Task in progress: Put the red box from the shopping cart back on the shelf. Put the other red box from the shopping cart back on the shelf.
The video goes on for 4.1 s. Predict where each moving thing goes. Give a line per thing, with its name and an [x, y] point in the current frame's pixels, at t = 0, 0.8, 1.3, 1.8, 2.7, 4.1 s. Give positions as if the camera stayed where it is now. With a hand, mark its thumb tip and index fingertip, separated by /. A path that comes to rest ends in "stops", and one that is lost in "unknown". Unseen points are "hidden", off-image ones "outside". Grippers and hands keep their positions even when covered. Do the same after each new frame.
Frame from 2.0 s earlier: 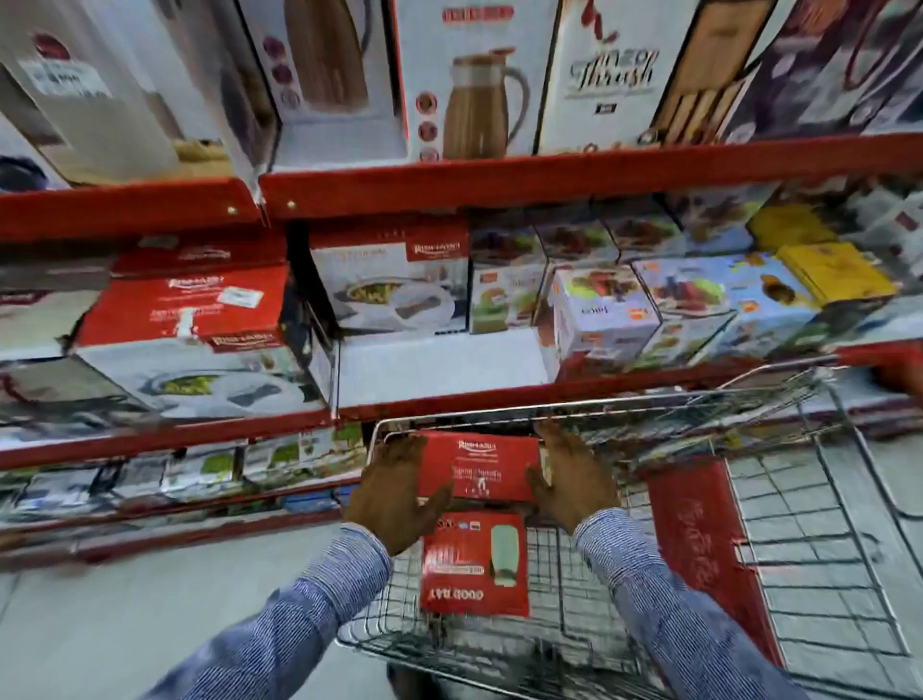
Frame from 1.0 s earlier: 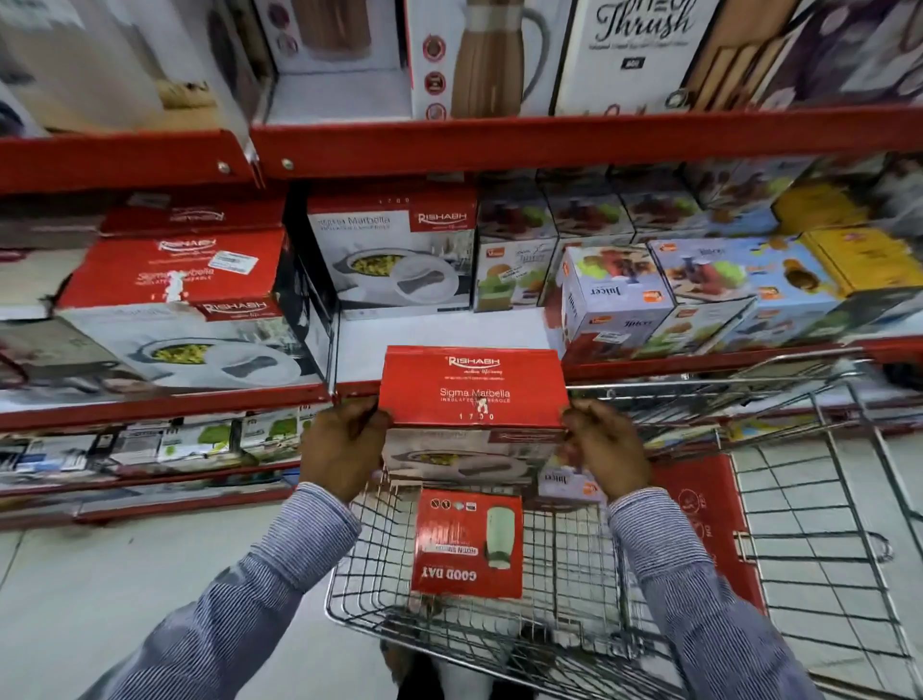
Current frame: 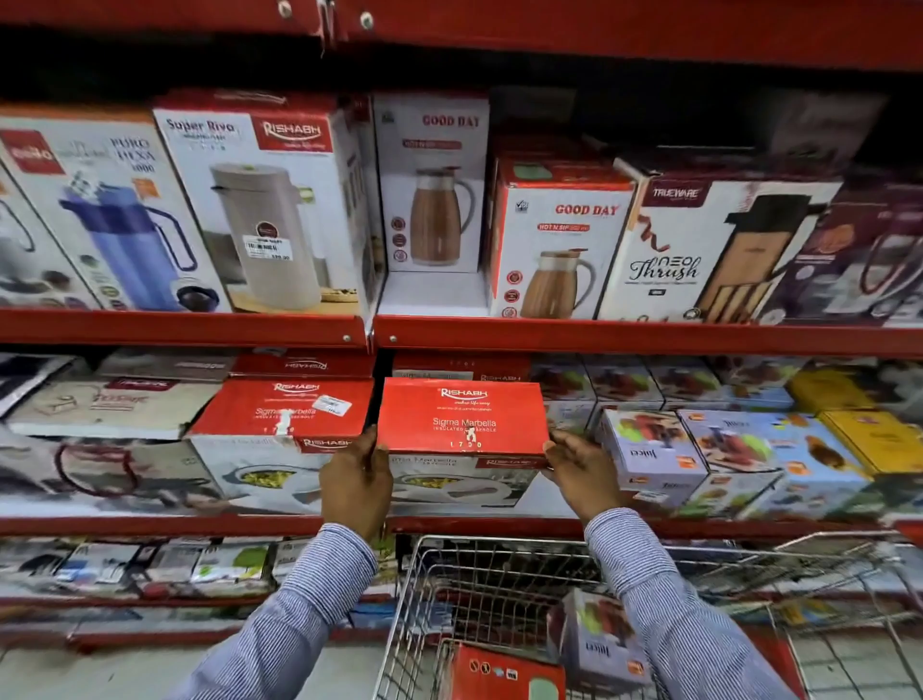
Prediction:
red-topped Good Day flask box: [505, 677] [505, 677] [505, 677] outside [609, 504] [419, 194]
left hand: [376, 445]/[372, 426] [405, 480]/[375, 429] [474, 629]/[452, 561] outside [475, 404]/[441, 369] [349, 144]/[350, 122]
right hand: [544, 447]/[540, 435] [519, 458]/[532, 420] [569, 620]/[584, 588] outside [660, 372]/[615, 364] [492, 163]/[503, 128]

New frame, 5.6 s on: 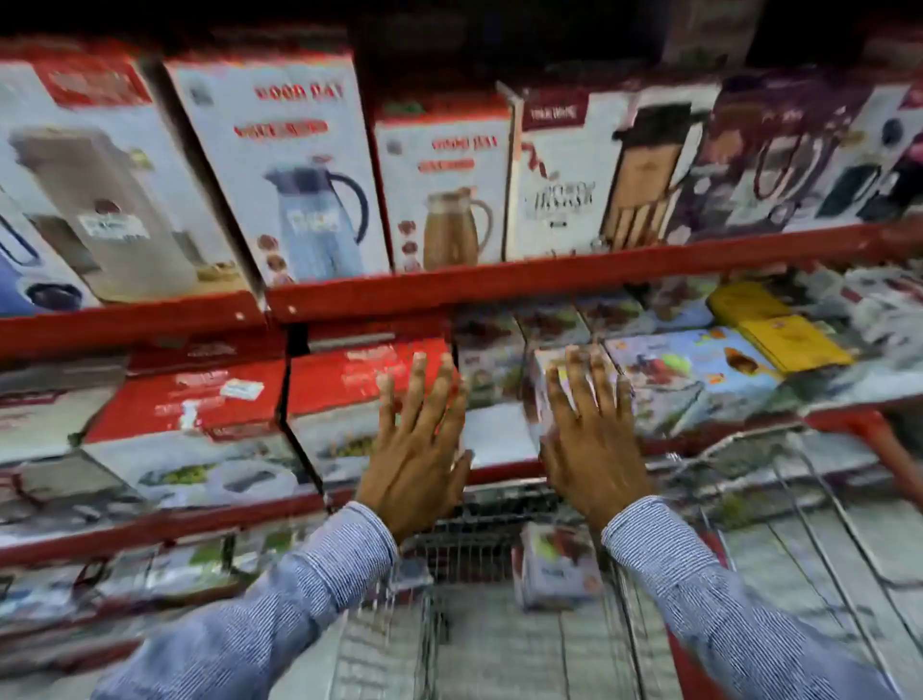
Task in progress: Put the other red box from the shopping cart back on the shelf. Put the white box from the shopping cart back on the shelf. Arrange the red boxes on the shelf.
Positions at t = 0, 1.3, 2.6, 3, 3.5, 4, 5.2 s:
small white juicer box: [557, 564] [566, 563] [520, 395] [519, 394] [517, 384] [512, 383] [480, 398]
left hand: [467, 457]/[460, 384] [534, 560]/[541, 576] [480, 425]/[470, 415] [478, 423]/[470, 411] [476, 398]/[467, 393] [480, 399]/[469, 403] [324, 452]/[312, 452]
right hand: [546, 442]/[556, 375] [596, 559]/[588, 556] [552, 408]/[549, 395] [548, 410]/[549, 400] [541, 390]/[539, 380] [529, 415]/[522, 342] [447, 410]/[470, 366]

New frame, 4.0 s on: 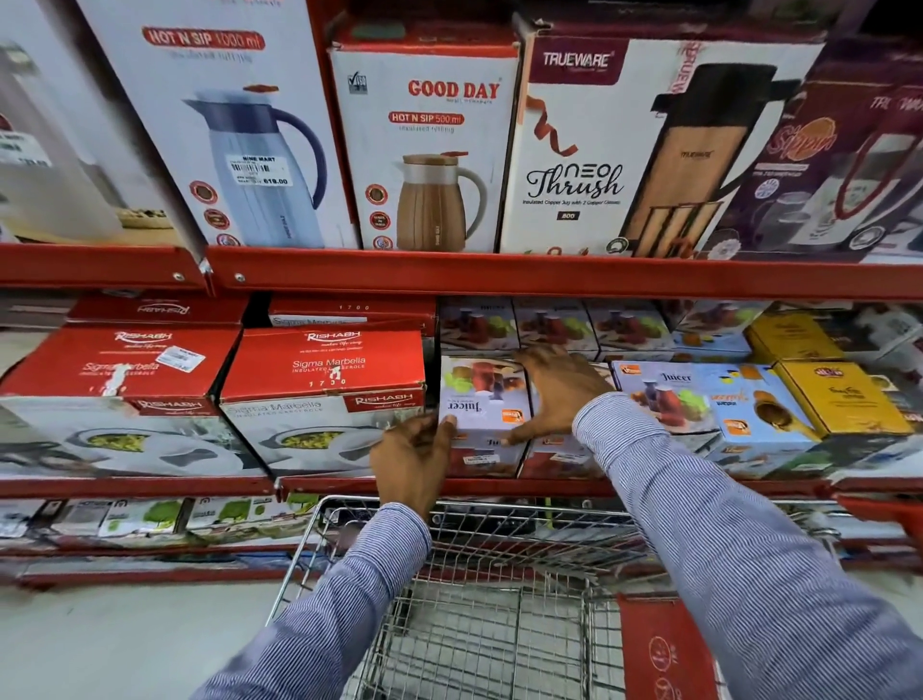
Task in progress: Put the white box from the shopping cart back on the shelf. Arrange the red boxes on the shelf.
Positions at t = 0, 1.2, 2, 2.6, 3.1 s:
red and white Rishabh casserole box: [326, 398] [326, 398] [337, 405] [311, 410] [311, 410]
small white juicer box: [483, 410] [428, 432] stops
left hand: [451, 416]/[441, 416] [259, 452]/[248, 448] [246, 446]/[237, 415] [188, 384]/[193, 364] [225, 251]/[195, 221]
right hand: [505, 443]/[516, 354] [405, 427]/[446, 376] [391, 456]/[422, 403] [408, 383]/[435, 346] [312, 255]/[346, 208]

